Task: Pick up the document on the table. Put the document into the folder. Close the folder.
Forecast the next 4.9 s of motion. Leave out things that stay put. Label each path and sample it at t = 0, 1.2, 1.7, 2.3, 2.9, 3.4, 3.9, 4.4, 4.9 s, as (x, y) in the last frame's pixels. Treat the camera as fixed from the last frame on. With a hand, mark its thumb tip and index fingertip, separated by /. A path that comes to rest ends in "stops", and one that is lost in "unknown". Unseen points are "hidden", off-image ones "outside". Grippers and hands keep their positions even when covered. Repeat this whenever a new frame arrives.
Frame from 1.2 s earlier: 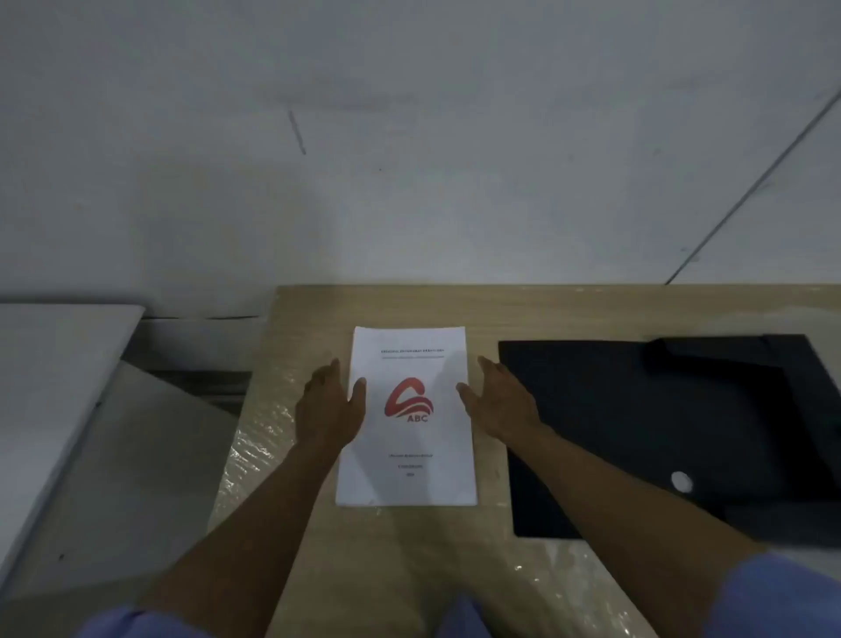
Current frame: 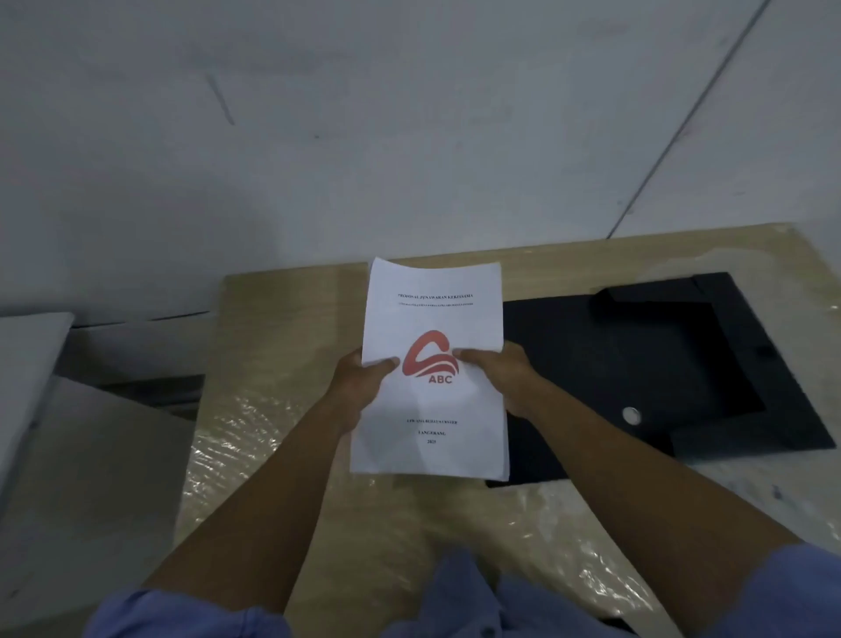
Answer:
white document with red ABC logo: (431, 368) (591, 391) (596, 383) (585, 373) (680, 375) (727, 363) stops
black box folder: (637, 379) (637, 379) (637, 379) (637, 379) (637, 379) (637, 379) (637, 379) (637, 379) (663, 366)
left hand: (397, 359)/(393, 353) (548, 382)/(534, 374) (558, 371)/(541, 360) (536, 360)/(519, 346) (619, 359)/(587, 336) (650, 368)/(641, 348) (556, 391)/(513, 382) (507, 389)/(469, 394) (545, 358)/(515, 354)
right hand: (453, 356)/(459, 349) (739, 432)/(756, 394) (742, 456)/(767, 398) (744, 455)/(769, 399) (742, 451)/(768, 398) (738, 449)/(769, 398) (741, 449)/(768, 399) (740, 450)/(768, 400) (750, 450)/(769, 399)

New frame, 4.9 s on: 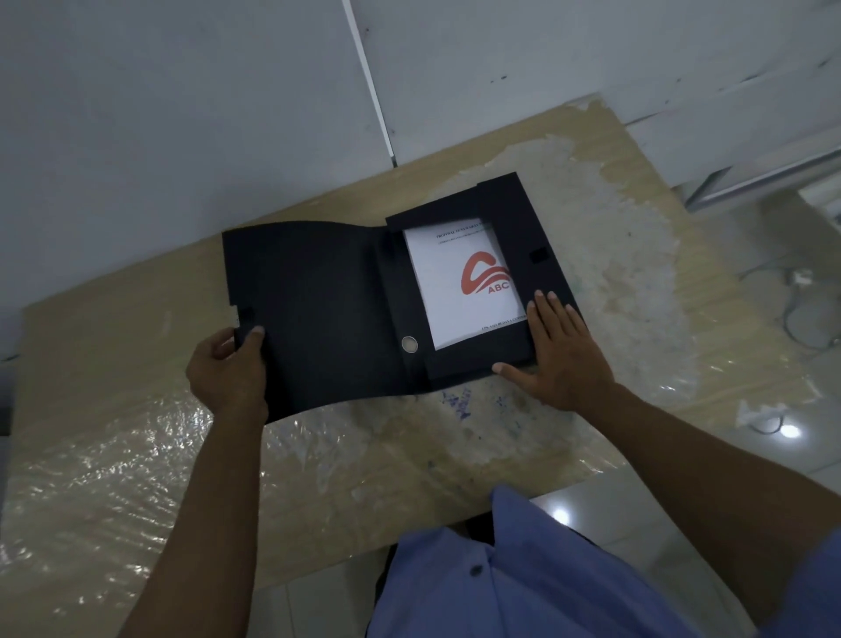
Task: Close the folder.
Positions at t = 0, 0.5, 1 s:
black box folder: (398, 300) (429, 301) (480, 274)
left hand: (258, 325)/(237, 327) (374, 251)/(384, 237) (455, 289)/(435, 264)
right hand: (498, 364)/(538, 303) (484, 311)/(509, 266) (505, 249)/(516, 207)

